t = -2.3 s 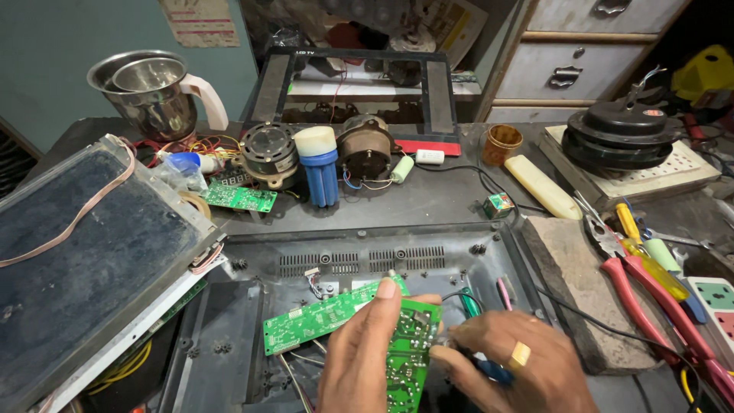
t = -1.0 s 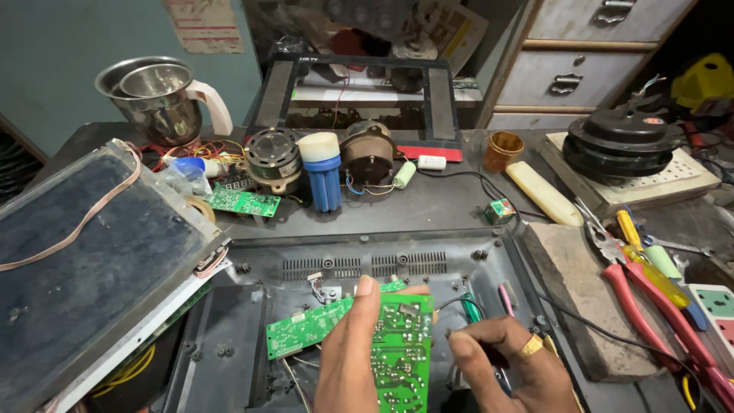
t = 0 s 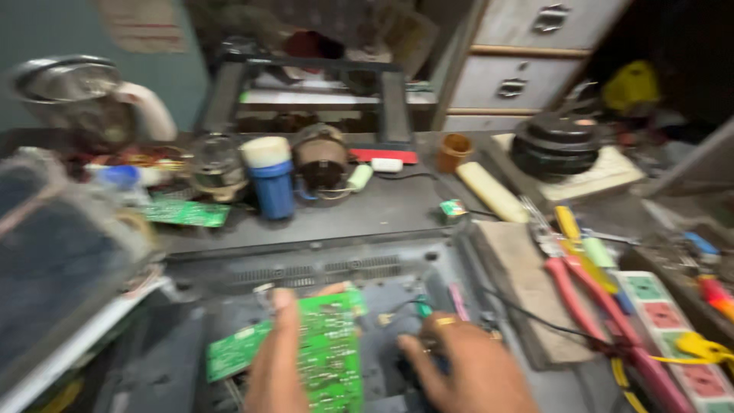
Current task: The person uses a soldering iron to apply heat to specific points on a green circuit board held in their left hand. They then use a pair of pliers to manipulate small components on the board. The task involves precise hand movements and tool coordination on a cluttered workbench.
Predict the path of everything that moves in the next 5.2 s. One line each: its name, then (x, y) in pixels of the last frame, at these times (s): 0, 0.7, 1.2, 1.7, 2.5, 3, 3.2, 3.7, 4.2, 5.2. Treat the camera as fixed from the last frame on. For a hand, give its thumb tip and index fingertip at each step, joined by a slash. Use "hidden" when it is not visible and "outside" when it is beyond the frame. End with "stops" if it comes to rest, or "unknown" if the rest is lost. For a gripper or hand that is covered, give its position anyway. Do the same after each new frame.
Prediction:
green circuit board: (326, 353) (310, 334) (306, 325) (317, 334) (309, 335) (309, 339) (314, 339) (318, 351) (301, 353) (306, 353)
red and yellow soldering iron: (713, 294) (717, 287) (709, 276) outside (576, 317) (566, 304) (568, 300) (572, 270) (477, 331) (481, 332)
left hand: (277, 285)/(339, 290) (256, 284)/(317, 289) (258, 276)/(320, 283) (265, 280)/(327, 284) (250, 268)/(321, 272) (254, 267)/(329, 269) (253, 270)/(324, 272) (259, 279)/(335, 281) (244, 279)/(317, 277) (249, 275)/(323, 276)
right hand: (405, 344)/(428, 327) outside outside outside (551, 313)/(553, 295) (552, 301)/(556, 289) (543, 295)/(547, 281) (601, 262)/(573, 270) (505, 318)/(488, 314) (500, 316)/(480, 316)

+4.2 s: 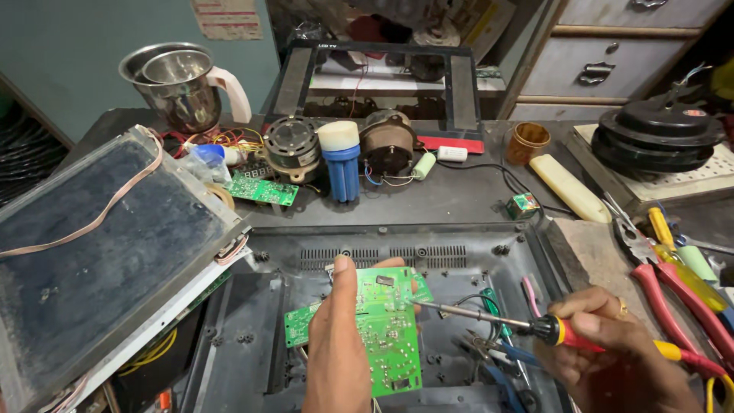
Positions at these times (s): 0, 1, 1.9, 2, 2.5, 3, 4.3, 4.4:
green circuit board: (384, 330) (391, 331) (388, 332) (388, 332) (389, 333) (390, 328) (403, 295) (404, 295)
red and yellow soldering iron: (565, 333) (569, 334) (565, 337) (565, 337) (568, 337) (567, 334) (574, 314) (576, 313)
left hand: (337, 256)/(397, 261) (343, 252)/(405, 261) (342, 252)/(404, 260) (343, 251)/(405, 261) (343, 252)/(409, 267) (348, 248)/(410, 270) (372, 230)/(425, 247) (373, 229)/(425, 245)
right hand: (593, 324)/(572, 318) (587, 322)/(562, 319) (580, 324)/(579, 333) (579, 325)/(583, 335) (581, 326)/(582, 333) (578, 323)/(582, 330) (589, 309)/(592, 305) (592, 308)/(597, 307)

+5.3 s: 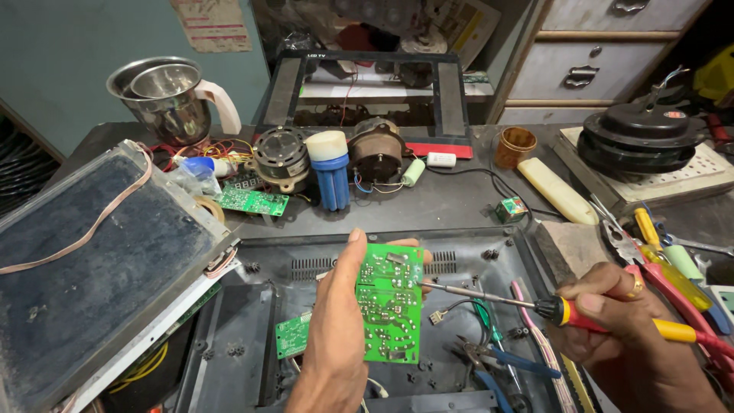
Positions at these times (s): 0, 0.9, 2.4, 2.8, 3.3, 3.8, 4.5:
green circuit board: (389, 303) (385, 303) (384, 305) (385, 306) (388, 312) (390, 324) (396, 342)
red and yellow soldering iron: (570, 313) (561, 319) (559, 319) (560, 320) (564, 323) (571, 327) (580, 335)
left hand: (353, 235)/(417, 249) (350, 231)/(412, 250) (351, 231)/(414, 256) (354, 232)/(415, 257) (362, 237)/(419, 266) (377, 249)/(425, 285) (399, 266)/(439, 311)
right hand: (586, 305)/(576, 304) (570, 305)/(576, 316) (561, 304)/(576, 316) (562, 304)/(577, 313) (570, 309)/(590, 321) (578, 317)/(590, 314) (584, 322)/(597, 326)

